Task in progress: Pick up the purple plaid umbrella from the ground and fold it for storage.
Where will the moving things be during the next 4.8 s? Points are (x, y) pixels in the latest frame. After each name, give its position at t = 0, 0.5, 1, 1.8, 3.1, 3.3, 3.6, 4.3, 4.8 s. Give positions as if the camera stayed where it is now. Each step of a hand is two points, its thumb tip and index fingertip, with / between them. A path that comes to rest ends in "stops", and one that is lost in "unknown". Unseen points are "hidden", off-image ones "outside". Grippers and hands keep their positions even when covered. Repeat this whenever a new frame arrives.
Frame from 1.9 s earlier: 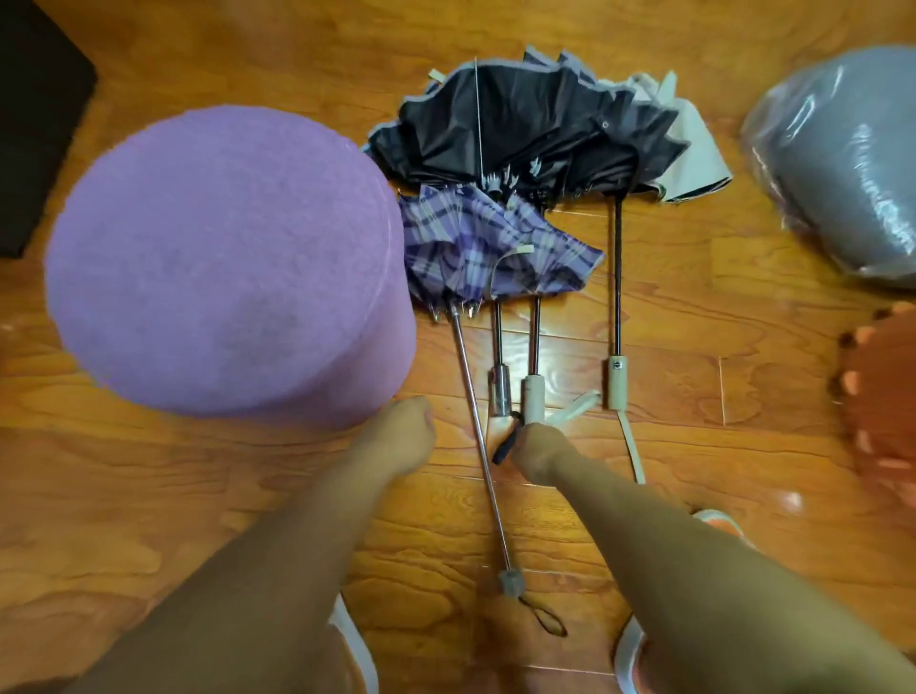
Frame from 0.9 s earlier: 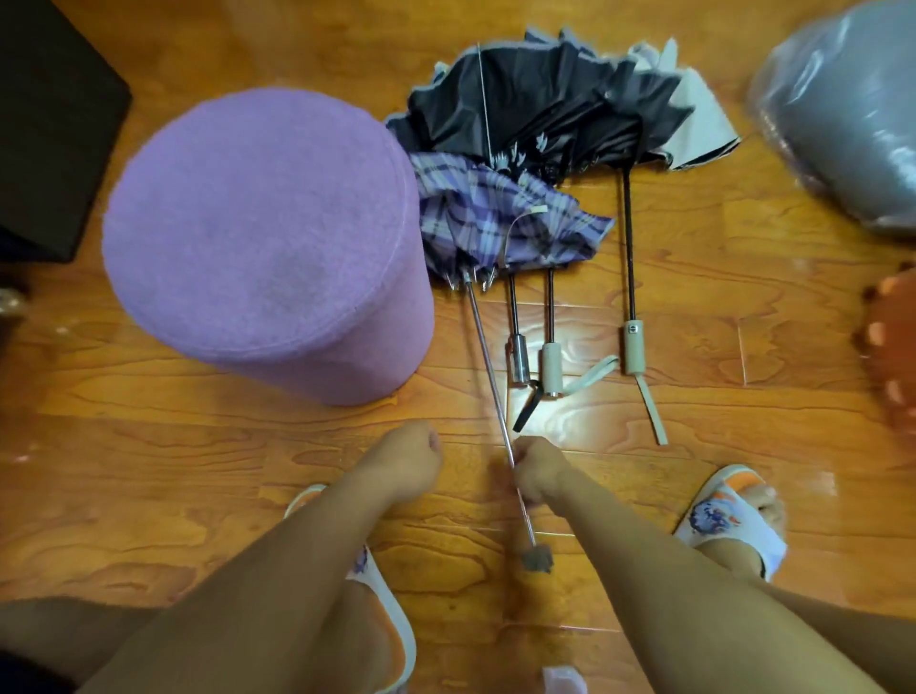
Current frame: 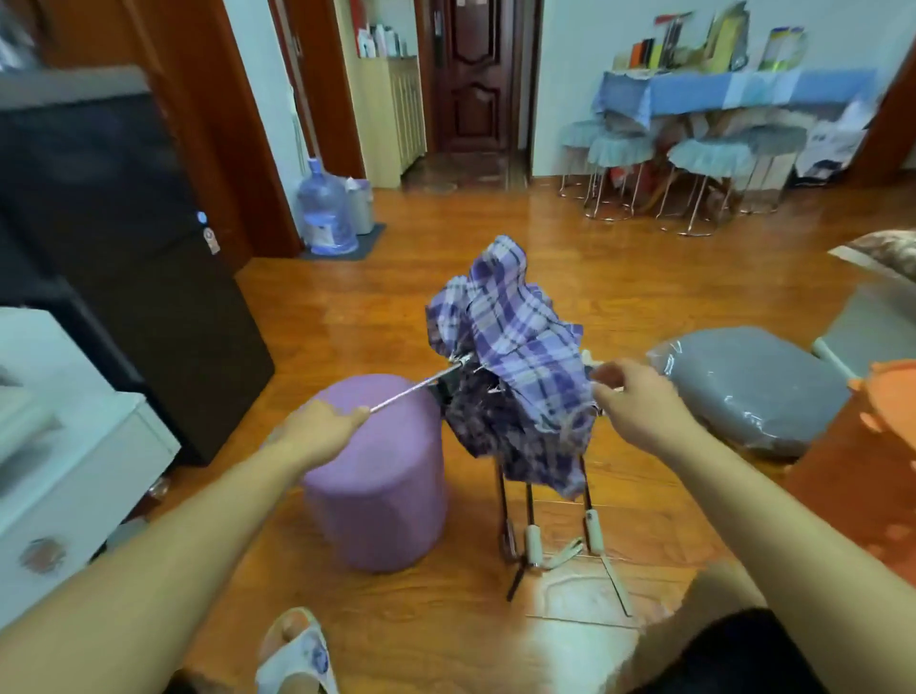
purple plaid umbrella: (515, 358) (507, 451) (542, 472) (486, 484) (453, 435) (451, 442) (452, 437) (459, 459) (467, 463)
left hand: (367, 402)/(339, 433) (337, 455)/(291, 489) (349, 456)/(311, 482) (407, 460)/(400, 464) (376, 423)/(371, 429) (376, 427)/(372, 431) (372, 431)/(365, 433) (384, 448)/(378, 446) (396, 450)/(387, 451)
right hand: (595, 384)/(591, 378) (483, 484)/(481, 411) (526, 462)/(524, 446) (502, 412)/(508, 422) (497, 426)/(502, 414) (490, 439)/(495, 444) (496, 407)/(480, 411) (496, 419)/(476, 416) (494, 397)/(462, 394)

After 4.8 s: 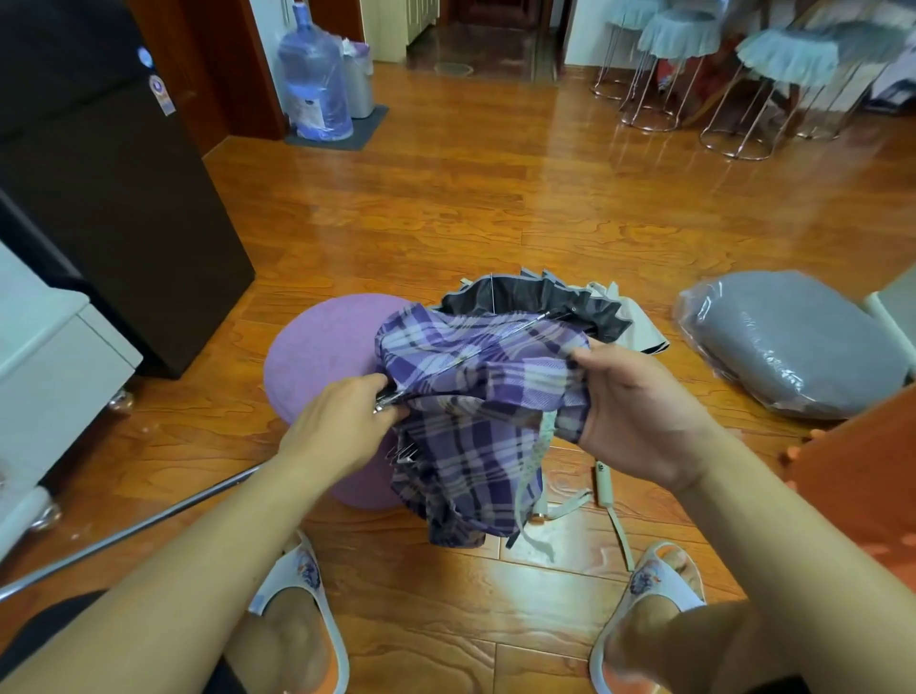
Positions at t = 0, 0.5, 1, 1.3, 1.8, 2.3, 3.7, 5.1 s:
purple plaid umbrella: (479, 408) (473, 368) (493, 213) (586, 207) (607, 308) (565, 316) (526, 461) (533, 465)
left hand: (404, 402)/(393, 402) (393, 365)/(398, 366) (422, 250)/(412, 219) (496, 253)/(499, 268) (552, 356)/(542, 346) (521, 380)/(522, 375) (341, 194)/(315, 173) (504, 314)/(504, 310)
right hand: (560, 354)/(509, 344) (598, 332)/(597, 344) (516, 321)/(502, 334) (580, 261)/(549, 292) (578, 306)/(538, 346) (536, 350)/(518, 381) (518, 374)/(542, 386) (524, 360)/(541, 365)

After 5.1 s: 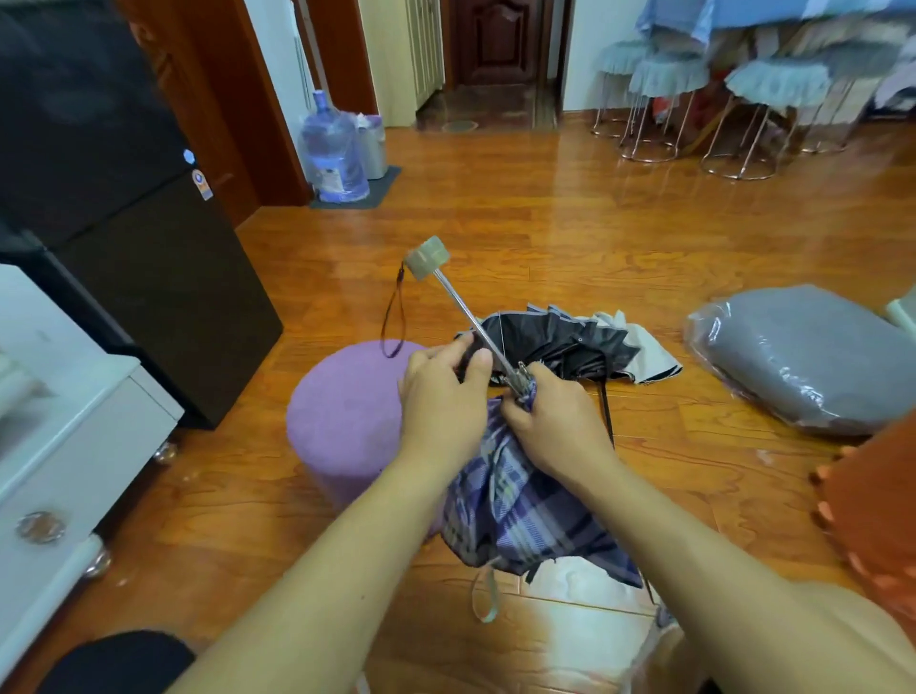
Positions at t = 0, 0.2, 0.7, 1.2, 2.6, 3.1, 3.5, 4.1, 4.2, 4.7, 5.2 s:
purple plaid umbrella: (518, 489) (519, 486) (529, 499) (528, 499) (532, 482) (540, 498) (503, 485) (489, 519) (484, 516) (475, 490) (511, 550)
left hand: (479, 354)/(483, 350) (363, 342)/(368, 279) (454, 444)/(480, 354) (494, 399)/(494, 347) (466, 433)/(468, 406) (481, 436)/(487, 357) (465, 404)/(460, 316) (468, 457)/(475, 442) (461, 451)/(465, 434) (459, 503)/(450, 411) (465, 415)/(476, 421)
right hand: (505, 393)/(520, 396) (505, 401)/(525, 400) (489, 412)/(508, 401) (492, 404)/(514, 397) (470, 435)/(496, 424) (487, 428)/(501, 414) (478, 402)/(494, 390) (495, 423)/(495, 434) (492, 423)/(494, 432) (500, 433)/(493, 409) (482, 446)/(467, 421)

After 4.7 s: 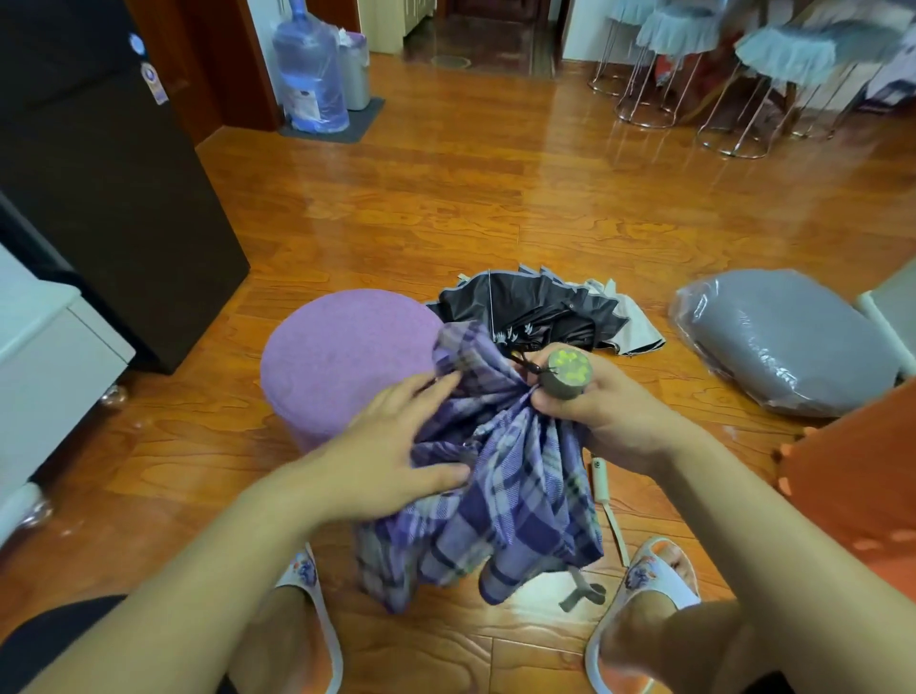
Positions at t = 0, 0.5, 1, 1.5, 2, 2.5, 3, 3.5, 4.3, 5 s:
purple plaid umbrella: (494, 465) (522, 527) (477, 525) (455, 525) (441, 501) (414, 459) (428, 478) (442, 513) (446, 517) (443, 506)
left hand: (475, 478)/(463, 375) (473, 379)/(480, 385) (528, 476)/(515, 408) (479, 469)/(472, 460) (469, 449)/(452, 446) (439, 449)/(434, 430) (472, 443)/(467, 414) (465, 458)/(444, 460) (476, 475)/(459, 469) (466, 453)/(453, 452)
right hand: (524, 403)/(523, 377) (503, 417)/(487, 387) (518, 426)/(505, 404) (519, 435)/(524, 362) (481, 445)/(498, 393) (518, 437)/(518, 403) (493, 427)/(508, 404) (506, 383)/(508, 403) (521, 420)/(501, 389) (516, 363)/(469, 392)

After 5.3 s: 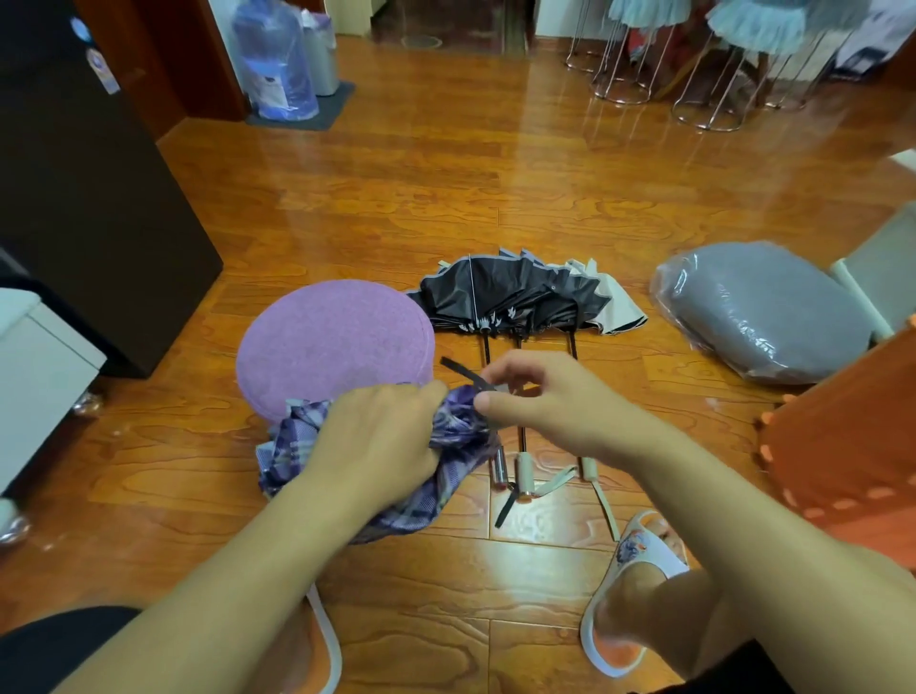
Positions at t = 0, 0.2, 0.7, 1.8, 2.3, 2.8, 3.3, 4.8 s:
purple plaid umbrella: (384, 458) (372, 466) (470, 432) (493, 339) (474, 360) (506, 367) (491, 366) (496, 441)
left hand: (428, 439)/(425, 421) (407, 439)/(409, 419) (432, 387)/(414, 318) (432, 383)/(445, 386) (408, 338)/(456, 329) (449, 396)/(412, 348) (513, 412)/(468, 377) (396, 412)/(410, 408)
right hand: (475, 387)/(476, 389) (581, 332)/(572, 331) (509, 361)/(527, 390) (576, 303)/(578, 341) (549, 318)/(561, 359) (569, 307)/(578, 352) (527, 311)/(552, 358) (516, 390)/(526, 365)

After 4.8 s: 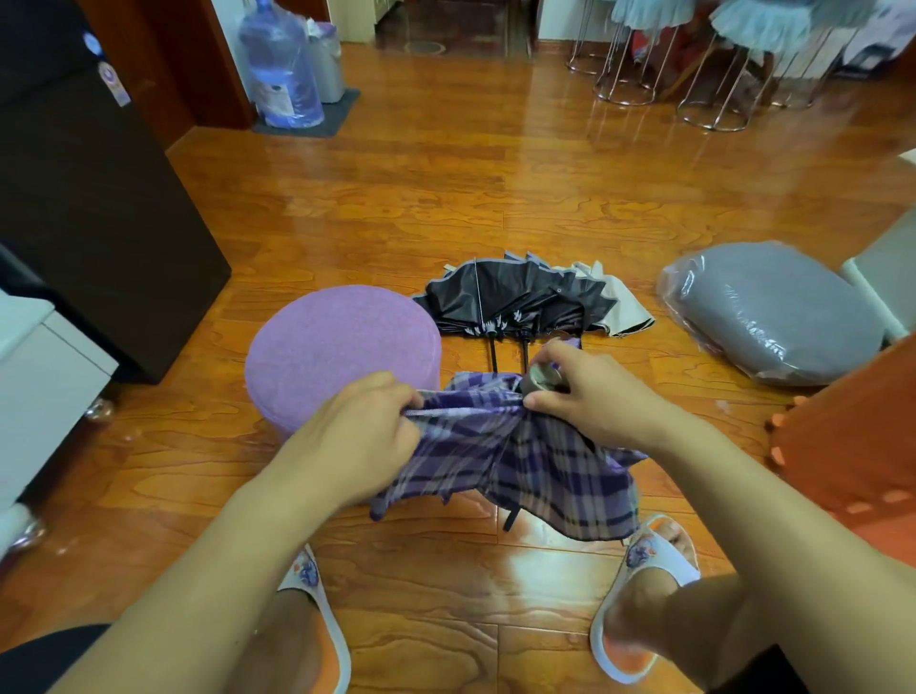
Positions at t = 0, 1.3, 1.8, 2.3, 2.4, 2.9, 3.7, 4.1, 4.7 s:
purple plaid umbrella: (504, 446) (541, 409) (525, 435) (534, 456) (530, 453) (525, 440) (530, 419) (503, 464) (493, 477)
left hand: (404, 418)/(417, 413) (506, 464)/(517, 410) (511, 489)/(509, 459) (479, 469)/(461, 475) (447, 463)/(435, 468) (463, 457)/(437, 467) (527, 468)/(493, 434) (450, 425)/(449, 413) (400, 402)/(410, 399)
right hand: (523, 395)/(533, 369) (562, 350)/(595, 372) (536, 360)/(571, 377) (547, 374)/(580, 373) (539, 378)/(575, 374) (542, 366)/(585, 369) (555, 364)/(584, 372) (509, 396)/(533, 389) (534, 424)/(527, 408)

